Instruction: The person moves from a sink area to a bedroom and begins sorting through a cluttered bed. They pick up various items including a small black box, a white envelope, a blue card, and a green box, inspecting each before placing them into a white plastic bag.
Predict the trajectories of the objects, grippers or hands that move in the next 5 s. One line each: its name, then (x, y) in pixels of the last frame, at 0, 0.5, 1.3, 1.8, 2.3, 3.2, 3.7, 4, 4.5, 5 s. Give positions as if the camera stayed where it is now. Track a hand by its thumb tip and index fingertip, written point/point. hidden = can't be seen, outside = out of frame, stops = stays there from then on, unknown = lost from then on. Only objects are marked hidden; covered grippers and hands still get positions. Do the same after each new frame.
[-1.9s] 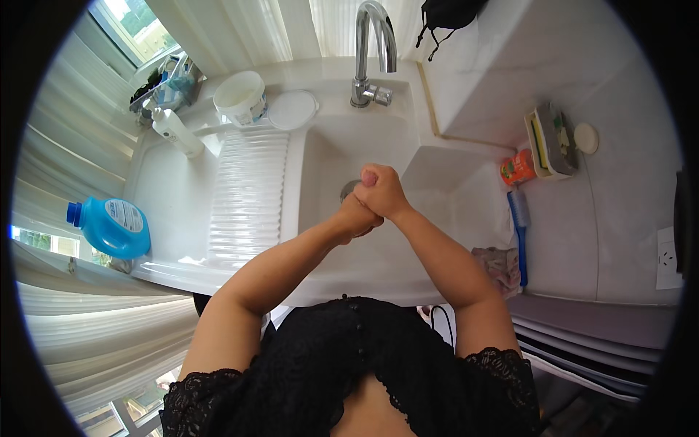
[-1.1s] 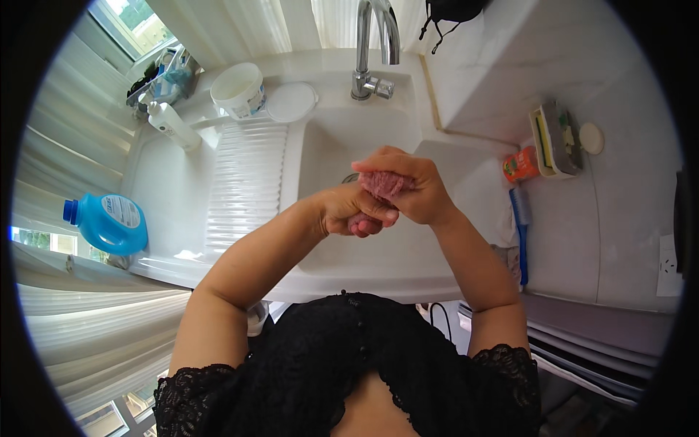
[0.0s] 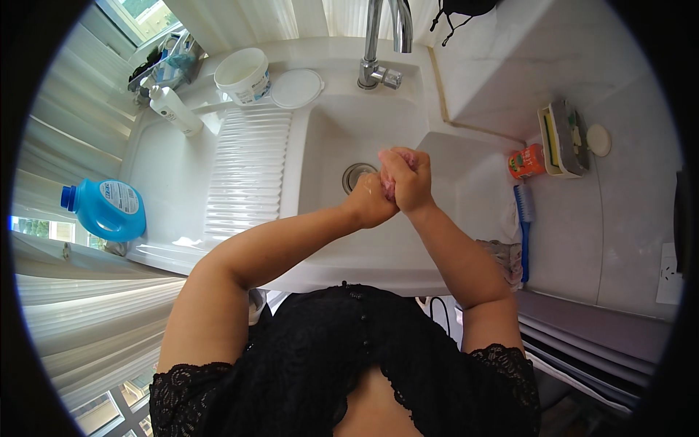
pink cloth: (394, 173) (370, 156) (351, 134) (319, 214) (373, 182) (276, 175) (332, 183) (304, 195) (259, 201) (268, 231)
left hand: (402, 198)/(394, 193) (366, 138)/(381, 141) (303, 95)/(324, 84) (308, 132)/(357, 120) (343, 92)/(338, 55) (307, 114)/(388, 117) (309, 160)/(339, 159) (288, 159)/(305, 169) (280, 214)/(245, 168) (383, 188)/(447, 232)
right hand: (385, 153)/(396, 179) (409, 134)/(403, 139) (377, 198)/(388, 166) (376, 126)/(304, 119) (393, 169)/(339, 147) (386, 136)/(311, 129) (326, 193)/(319, 171) (307, 216)/(294, 200) (353, 221)/(346, 193) (516, 312)/(470, 266)

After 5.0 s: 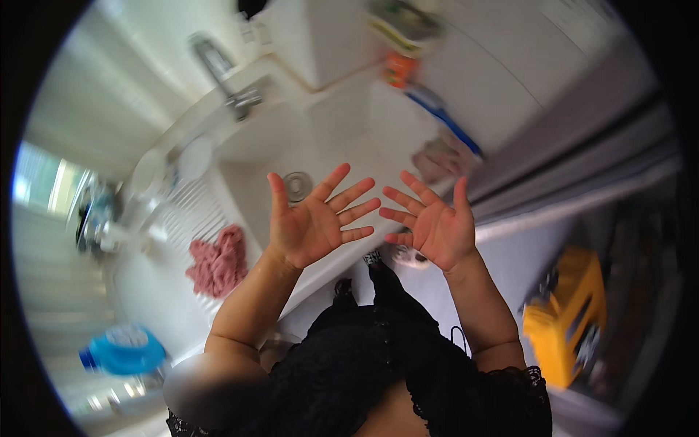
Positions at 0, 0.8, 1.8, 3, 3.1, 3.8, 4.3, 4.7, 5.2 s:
left hand: (272, 172)/(351, 165) (532, 335)/(526, 338) (555, 433)/(553, 432) outside outside outside outside outside unknown
right hand: (468, 176)/(400, 177) (531, 401)/(521, 391) outside outside outside outside outside unknown

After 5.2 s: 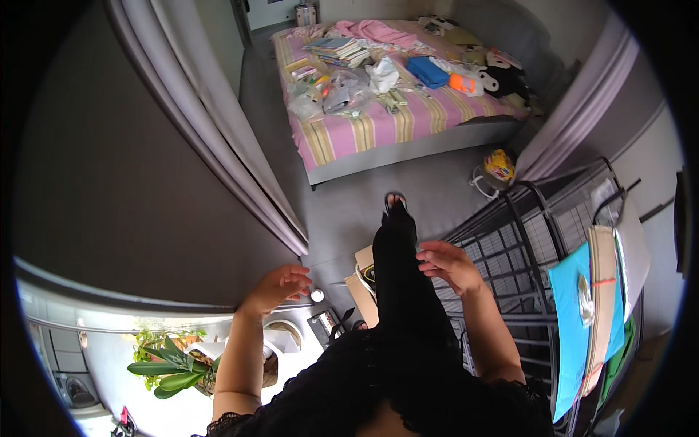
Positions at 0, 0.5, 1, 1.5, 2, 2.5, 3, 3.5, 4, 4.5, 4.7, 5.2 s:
pale green packaging cards: (391, 101) (391, 101) (391, 101) (391, 101) (391, 101) (394, 101) (406, 69) (419, 71) (437, 88) (427, 75) (432, 79) (427, 74)
left hand: (303, 283)/(307, 273) (324, 159)/(324, 160) (346, 107)/(344, 113) (365, 90)/(364, 95) (387, 113)/(382, 117) (384, 112)/(379, 118) (401, 78)/(400, 80) (419, 74)/(419, 78) (403, 112)/(394, 115) (427, 88)/(426, 87) (413, 86)/(412, 91) (417, 78)/(417, 81)
right hand: (429, 253)/(422, 247) (374, 133)/(370, 136) (395, 107)/(393, 112) (412, 94)/(411, 99) (446, 97)/(445, 102) (424, 97)/(424, 103) (413, 76)/(408, 81) (424, 80)/(424, 87) (441, 90)/(440, 96) (429, 80)/(427, 83) (433, 85)/(430, 87) (428, 84)/(424, 83)

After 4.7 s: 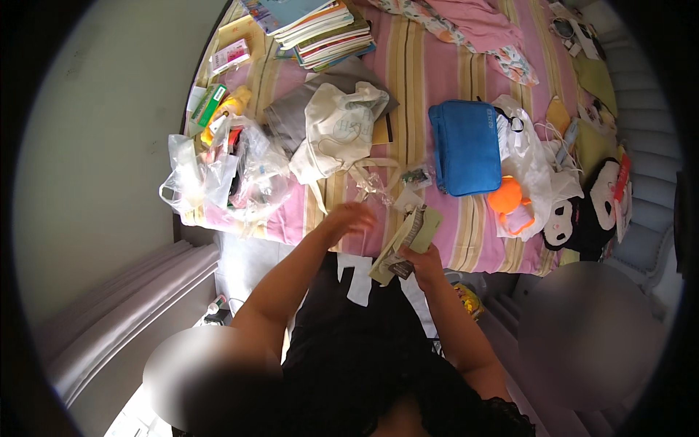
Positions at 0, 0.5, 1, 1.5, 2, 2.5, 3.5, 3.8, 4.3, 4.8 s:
pale green packaging cards: (406, 243) (408, 221) (417, 234) (421, 241) (437, 230) (412, 232) (422, 276) (394, 253) (359, 221) (374, 230)
cream canvas tote bag: (339, 129) (339, 129) (354, 127) (383, 166) (360, 128) stops
translucent white plastic bag: (248, 169) (248, 169) (248, 169) (248, 169) (248, 169) (248, 169) (249, 168) (245, 177) (243, 190) (260, 190)
left hand: (368, 214)/(367, 214) (386, 208)/(388, 207) (366, 155)/(360, 134) (344, 171)/(331, 160) (433, 249)/(432, 204) (425, 219)/(425, 212) (253, 194)/(244, 185) (287, 196)/(284, 183) (313, 209)/(308, 187) (232, 190)/(224, 182)
right hand: (401, 249)/(403, 235) (396, 237)/(402, 214) (407, 243)/(421, 219) (411, 247)/(423, 228) (407, 237)/(421, 213) (408, 267)/(430, 233) (404, 282)/(406, 274) (385, 265)/(387, 255) (356, 233)/(355, 221) (372, 244)/(369, 229)

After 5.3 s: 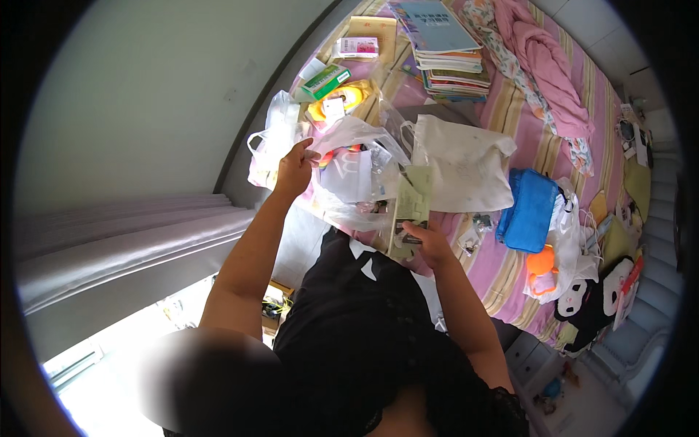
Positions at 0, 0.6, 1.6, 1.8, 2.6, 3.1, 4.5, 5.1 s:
pale green packaging cards: (411, 210) (437, 181) (441, 221) (444, 218) (424, 125) (358, 245) (508, 169) (430, 209)
translucent white plastic bag: (355, 175) (345, 162) (359, 174) (358, 174) (326, 188) (362, 170) (404, 156) (389, 173)
black and white insoles in clear wrapper: hidden hidden (352, 175) (349, 179) (382, 107) (352, 195) hidden hidden
left hand: (306, 160)/(311, 141) (301, 168)/(302, 144) (324, 165)/(326, 162) (329, 159)/(322, 154) (303, 84)/(323, 88) (334, 185)/(350, 191) (350, 101)/(342, 94) (356, 180)/(352, 175)
right hand: (408, 225)/(406, 214) (426, 192)/(427, 188) (428, 229)/(431, 224) (429, 227)/(433, 222) (402, 150)/(404, 132) (390, 243)/(384, 224) (506, 172)/(503, 166) (419, 214)/(417, 212)

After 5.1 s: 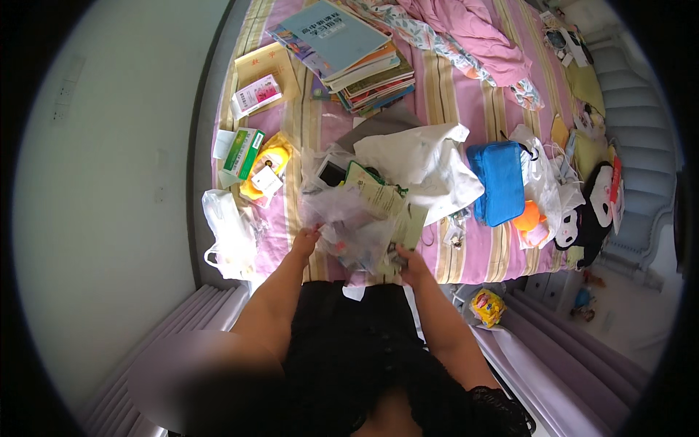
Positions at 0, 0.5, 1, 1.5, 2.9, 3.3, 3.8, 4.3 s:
pale green packaging cards: (405, 235) (521, 118) (592, 137) (440, 264) (339, 250) (349, 246) stops
translucent white plastic bag: (352, 222) (393, 121) (434, 121) (348, 235) (343, 252) (339, 240) (359, 217) (364, 226)
left hand: (321, 235)/(315, 229) (302, 102)/(316, 113) (227, 24)/(257, 36) (257, 251)/(262, 239) (301, 241)/(301, 238) (294, 225)/(272, 204) (323, 211)/(330, 199) (324, 227)/(328, 211)
right hand: (397, 247)/(394, 242) (520, 117)/(512, 109) (604, 140)/(586, 121) (436, 283)/(455, 253) (354, 262)/(345, 241) (349, 266)/(328, 257) (329, 254)/(314, 245) (383, 183)/(384, 167)

